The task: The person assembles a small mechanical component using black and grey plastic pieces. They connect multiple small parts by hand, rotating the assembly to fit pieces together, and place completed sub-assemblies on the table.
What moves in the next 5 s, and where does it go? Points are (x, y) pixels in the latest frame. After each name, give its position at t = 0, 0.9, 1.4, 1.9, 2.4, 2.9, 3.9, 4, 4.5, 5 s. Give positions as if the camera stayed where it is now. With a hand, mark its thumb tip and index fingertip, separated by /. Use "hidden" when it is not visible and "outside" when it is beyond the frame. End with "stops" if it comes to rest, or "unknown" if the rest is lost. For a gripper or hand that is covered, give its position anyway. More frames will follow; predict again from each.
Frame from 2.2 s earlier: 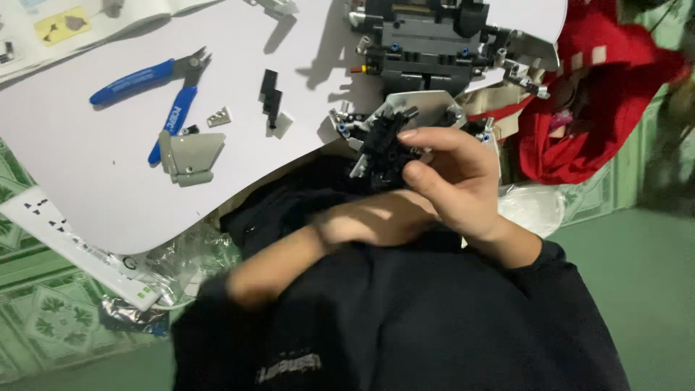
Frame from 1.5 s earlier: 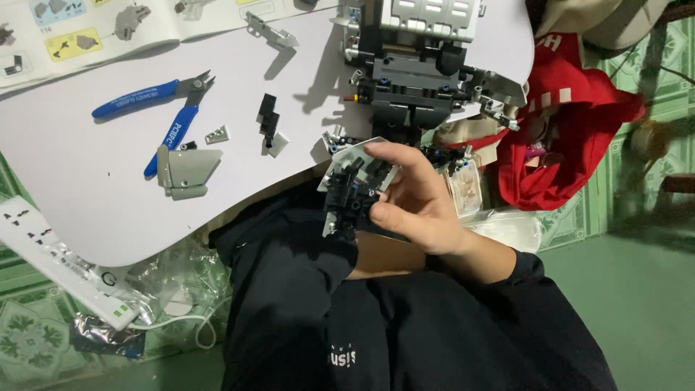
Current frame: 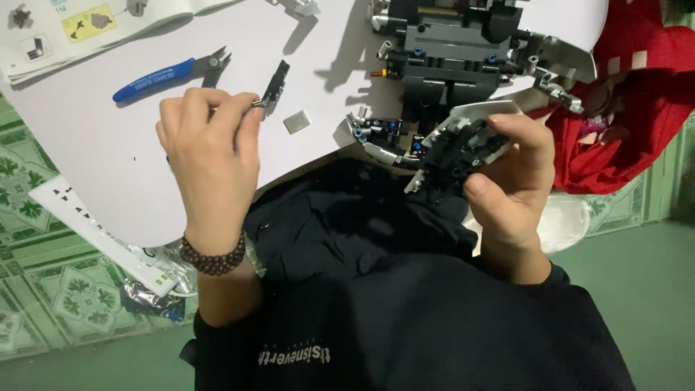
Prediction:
black and silver brick sub-assembly: (458, 150) (415, 159) (414, 155) (409, 157) (412, 153) (410, 160) (424, 174) (422, 166) (413, 164) (392, 154)
black stepped brick piece: (276, 86) (376, 198) (368, 192) (368, 183) (358, 171) (378, 204) (393, 212) (418, 237) (387, 219) (366, 213)
left hand: (254, 109)/(256, 101) (373, 203)/(374, 203) (359, 202)/(359, 203) (363, 206)/(356, 192) (335, 192)/(336, 185) (354, 212)/(359, 203) (390, 215)/(390, 206) (403, 241)/(416, 231) (385, 230)/(389, 210) (368, 225)/(374, 206)
right hand: (472, 178)/(499, 126) (429, 183)/(453, 133) (424, 180)/(447, 130) (418, 180)/(438, 133) (422, 179)/(419, 159) (417, 196)/(407, 168) (418, 207)/(413, 190) (417, 195)/(411, 181) (399, 203)/(399, 183) (375, 187)/(380, 166)

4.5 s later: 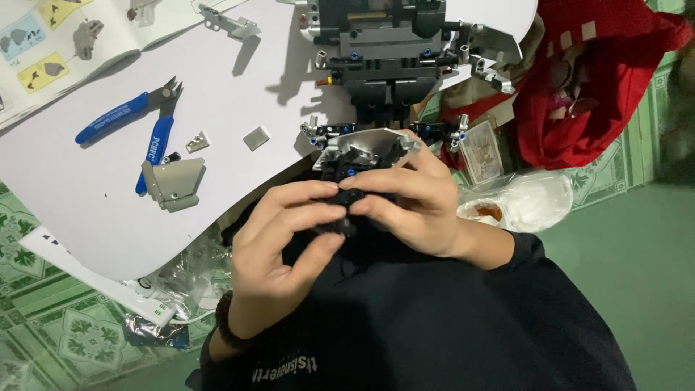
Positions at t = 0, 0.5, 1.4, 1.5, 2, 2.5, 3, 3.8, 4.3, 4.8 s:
black and silver brick sub-assembly: (358, 163) (339, 157) (352, 149) (349, 150) (357, 150) (354, 157) (346, 158) (348, 166) (360, 185) (368, 183)
black stepped brick piece: (341, 220) (322, 217) (246, 171) (285, 195) (327, 184) (326, 181) (322, 175) hidden hidden hidden
left hand: (337, 231)/(339, 211) (324, 228)/(328, 209) (260, 169)/(230, 161) (306, 199)/(275, 190) (323, 202)/(321, 177) (319, 195)/(311, 177) (311, 193)/(309, 180) (325, 193)/(326, 182) (331, 212)/(336, 198) (329, 223)/(338, 198)
right hand: (353, 203)/(351, 183) (331, 190)/(331, 169) (355, 178)/(362, 134) (356, 180)/(361, 134) (361, 181)/(369, 134) (347, 186)/(353, 137) (347, 187)/(362, 124) (360, 196)/(381, 125) (368, 212)/(399, 159) (376, 212)/(406, 156)

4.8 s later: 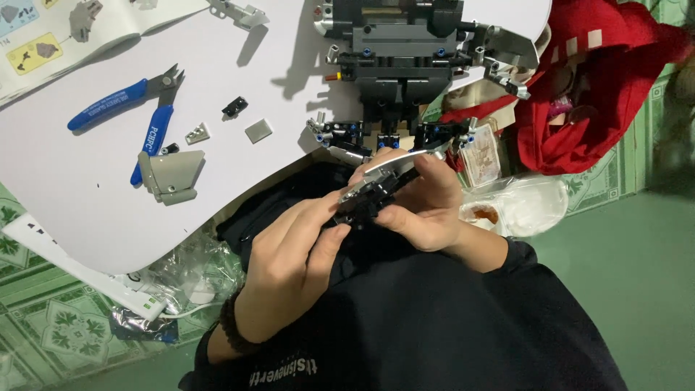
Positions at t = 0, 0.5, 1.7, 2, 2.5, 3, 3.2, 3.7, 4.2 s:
black and silver brick sub-assembly: (377, 185) (384, 179) (363, 183) (375, 159) (382, 158) (378, 150) (376, 148) (366, 174) (375, 187)
small black connector brick: (233, 108) (233, 108) (233, 108) (233, 108) (238, 124) (344, 170) (336, 171) (334, 174) hidden
left hand: (336, 225)/(345, 200) (333, 214)/(332, 209) (330, 200)/(328, 195) (315, 200)/(315, 165) (246, 126)/(235, 109) (338, 179)/(335, 159) (340, 180)/(325, 161) (325, 186)/(317, 175) (338, 190)/(333, 174)
right hand: (383, 215)/(420, 159) (385, 209)/(430, 154) (363, 204)/(367, 177) (391, 183)/(408, 132) (384, 171)/(458, 85) (378, 176)/(423, 92) (377, 172)/(410, 97) (368, 197)/(389, 145) (374, 206)/(383, 167)

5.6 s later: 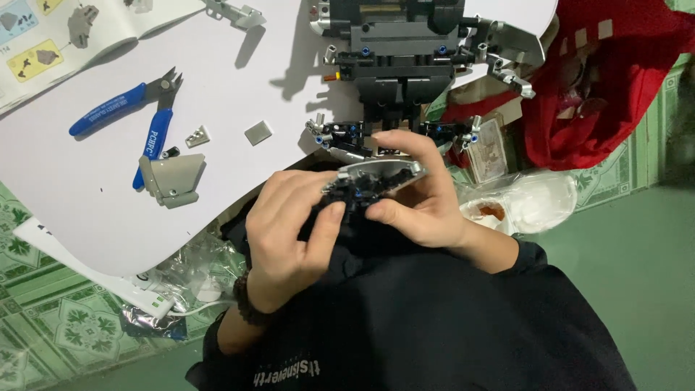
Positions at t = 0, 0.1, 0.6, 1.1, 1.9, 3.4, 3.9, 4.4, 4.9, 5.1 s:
black and silver brick sub-assembly: (369, 185) (373, 187) (398, 198) (404, 221) (378, 204) (347, 183) (350, 191) (350, 206) (364, 194) (372, 212)
silver rectangular tile: (257, 133) (257, 133) (257, 133) (257, 133) (257, 133) (314, 185) (318, 191) (316, 212) hidden hidden
left hand: (343, 195)/(346, 184) (351, 200)/(350, 188) (367, 218)/(358, 201) (364, 233)/(361, 229) (261, 136)/(238, 112) (308, 187)/(328, 175) (313, 189)/(318, 164) (314, 204)/(329, 188) (336, 199)/(337, 183) (371, 235)/(346, 199)
right hand: (371, 204)/(384, 133) (375, 208)/(386, 136) (400, 215)/(395, 188) (421, 216)/(413, 216) (399, 222)/(381, 226) (351, 201)/(358, 135) (349, 207)/(357, 163) (349, 215)/(356, 181) (360, 202)/(372, 158) (389, 226)/(393, 189)

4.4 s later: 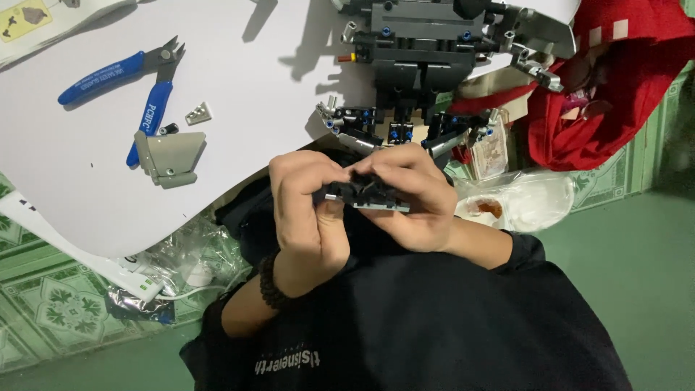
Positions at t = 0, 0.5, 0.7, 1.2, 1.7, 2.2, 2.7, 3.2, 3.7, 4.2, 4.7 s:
black and silver brick sub-assembly: (365, 193) (380, 182) (387, 201) (400, 214) (407, 210) (398, 201) (383, 175) (385, 175) (376, 180) (370, 177) (370, 177)
small silver wedge plate: (198, 114) (198, 114) (198, 114) (198, 114) (198, 114) (198, 114) (199, 107) (260, 140) (330, 179) (332, 176) (327, 172)
left hand: (331, 189)/(346, 173) (353, 185)/(354, 168) (386, 225)/(363, 186) (385, 220)/(388, 219) (387, 234)/(399, 225) (404, 278)/(376, 194) (213, 110)/(189, 102) (264, 131)/(281, 121) (332, 187)/(325, 141) (333, 181)/(321, 127) (335, 183)/(327, 194)
right hand: (359, 204)/(371, 167) (371, 191)/(388, 145) (402, 217)/(411, 178) (427, 205)/(414, 201) (415, 205)/(416, 202) (417, 214)/(404, 171) (386, 181)/(387, 131) (378, 182)/(378, 133) (372, 196)/(364, 147) (366, 197)/(358, 151) (370, 190)/(359, 141)

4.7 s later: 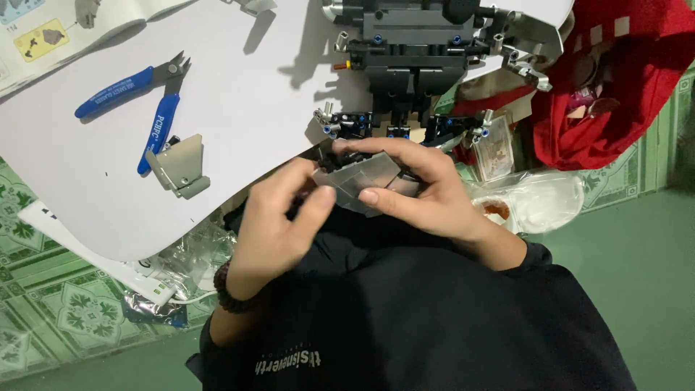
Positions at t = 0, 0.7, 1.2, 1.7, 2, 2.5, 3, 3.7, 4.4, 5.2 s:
black and silver brick sub-assembly: (363, 180) (364, 185) (352, 176) (351, 180) (349, 177) (320, 181) (347, 169) (367, 160) (364, 163) (362, 182)
small silver wedge plate: (323, 177) (335, 190) hidden hidden hidden hidden hidden hidden hidden hidden
left hand: (329, 187)/(323, 198) (345, 188)/(342, 206) (348, 177)/(330, 196) (341, 176)/(329, 191) (340, 177)/(331, 187) (304, 195)/(297, 186) (352, 210)/(335, 191) (305, 184)/(309, 188) (329, 193)/(306, 220) (166, 175)/(167, 155)
right hand: (363, 193)/(350, 146) (369, 180)/(354, 158) (368, 179)/(350, 153) (361, 186)/(347, 141) (363, 188)/(351, 143) (422, 169)/(415, 147) (390, 252)/(397, 138) (375, 182)/(371, 125) (383, 172)/(360, 127) (384, 170)/(365, 131)

